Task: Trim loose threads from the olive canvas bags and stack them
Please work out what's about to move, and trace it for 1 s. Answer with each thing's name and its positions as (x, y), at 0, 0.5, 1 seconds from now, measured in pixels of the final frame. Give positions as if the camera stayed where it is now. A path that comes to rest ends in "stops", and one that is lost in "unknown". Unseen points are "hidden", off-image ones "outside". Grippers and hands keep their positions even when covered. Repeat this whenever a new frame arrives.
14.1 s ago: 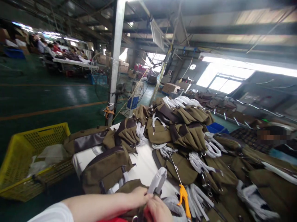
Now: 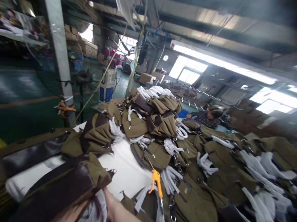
olive canvas bag with dark leather base: (63, 190) (68, 174) (74, 157)

